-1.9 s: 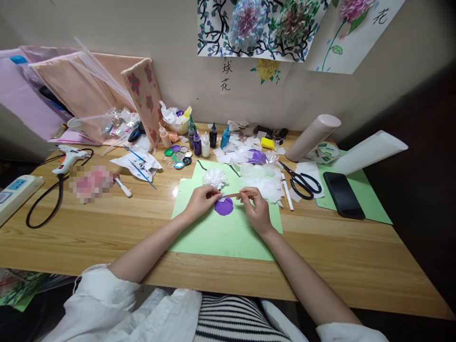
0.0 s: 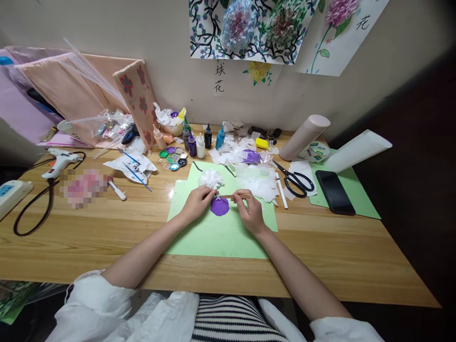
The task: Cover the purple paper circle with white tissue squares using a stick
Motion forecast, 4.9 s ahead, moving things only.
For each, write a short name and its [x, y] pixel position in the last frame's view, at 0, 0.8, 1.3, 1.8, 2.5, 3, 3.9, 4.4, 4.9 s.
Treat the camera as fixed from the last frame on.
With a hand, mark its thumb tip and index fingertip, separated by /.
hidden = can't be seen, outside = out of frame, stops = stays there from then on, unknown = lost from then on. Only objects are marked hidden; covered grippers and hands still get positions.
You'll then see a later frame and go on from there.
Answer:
pale wooden stick: [234, 196] [252, 181] [243, 182] [241, 187] [235, 203] [231, 202] stops
white tissue square: hidden [242, 186] [224, 194] [218, 203] [217, 201] stops
left hand: [216, 191]/[219, 195] [213, 188]/[217, 190] [218, 196]/[219, 186] [215, 202]/[214, 205] [213, 196]/[212, 197] stops
right hand: [236, 197]/[233, 196] [247, 188]/[245, 186] [235, 191]/[237, 190] [238, 193]/[232, 186] [234, 203]/[228, 207] [229, 202]/[224, 205] [230, 200]/[225, 205] stops

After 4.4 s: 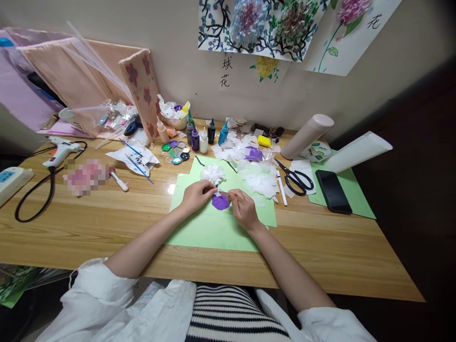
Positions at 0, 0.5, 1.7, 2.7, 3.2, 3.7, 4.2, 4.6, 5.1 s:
pale wooden stick: [233, 195] [232, 194] [246, 191] [253, 174] [258, 176] [236, 190] [235, 203] [227, 203] [228, 202]
white tissue square: hidden hidden hidden [243, 178] [243, 177] [218, 198] [217, 197] stops
left hand: [215, 189]/[216, 191] [216, 190]/[216, 191] [215, 187]/[215, 191] [209, 181]/[208, 191] [211, 183]/[213, 186] [216, 199]/[213, 201] [214, 193]/[212, 195] [214, 191]/[214, 193] [215, 191]/[216, 191]
right hand: [231, 195]/[225, 198] [230, 193]/[224, 197] [249, 190]/[241, 192] [246, 181]/[247, 180] [248, 180]/[252, 183] [230, 197]/[232, 196] [231, 203]/[225, 203] [224, 205]/[219, 206] [225, 203]/[220, 204]

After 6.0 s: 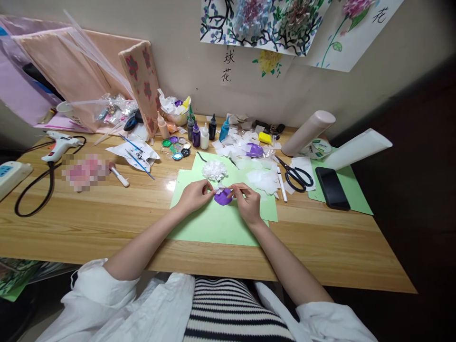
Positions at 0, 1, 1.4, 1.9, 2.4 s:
pale wooden stick: [234, 191] [232, 192] [233, 191] [234, 191] [246, 191]
right hand: [233, 187]/[228, 190] [230, 191]/[225, 193] [232, 187]/[226, 192] [233, 189]/[226, 191] [247, 186]/[239, 188]

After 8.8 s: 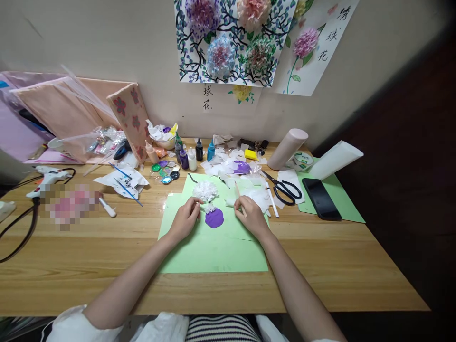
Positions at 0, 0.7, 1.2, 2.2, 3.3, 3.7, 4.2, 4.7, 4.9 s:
pale wooden stick: [239, 198] [239, 199] [238, 198] [226, 205] [232, 207] [229, 209] [235, 210] [231, 210] [229, 209]
white tissue square: [231, 201] [225, 205] [226, 204] [217, 210] [213, 212] [212, 212] [214, 211] stops
left hand: [200, 204]/[202, 205] [215, 208]/[215, 208] [214, 207]/[213, 209] [214, 208]/[213, 209] [200, 201]/[201, 208] stops
right hand: [239, 209]/[238, 211] [232, 207]/[235, 210] [233, 208]/[234, 210] [224, 212]/[222, 214] [231, 205]/[225, 212] [227, 208]/[223, 216] [234, 207]/[230, 219] [229, 207]/[226, 218] [227, 206]/[225, 217]

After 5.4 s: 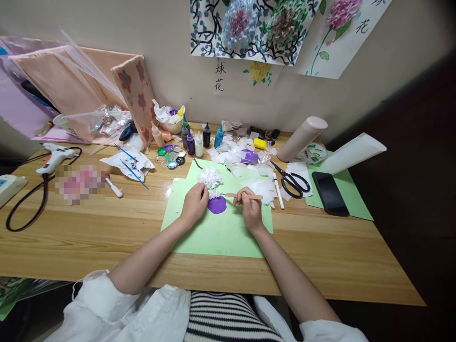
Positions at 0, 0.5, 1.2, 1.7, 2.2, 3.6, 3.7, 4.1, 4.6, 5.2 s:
pale wooden stick: [242, 196] [240, 193] [235, 197] [249, 196] [242, 200] [237, 200] [237, 199] [241, 200] [237, 199] [257, 195]
right hand: [244, 191]/[239, 201] [234, 201]/[236, 196] [229, 198]/[230, 198] [246, 190]/[238, 195] [244, 189]/[234, 202] [237, 190]/[229, 203] [236, 189]/[229, 203] [242, 189]/[235, 205] [237, 190]/[230, 204] [265, 185]/[255, 200]

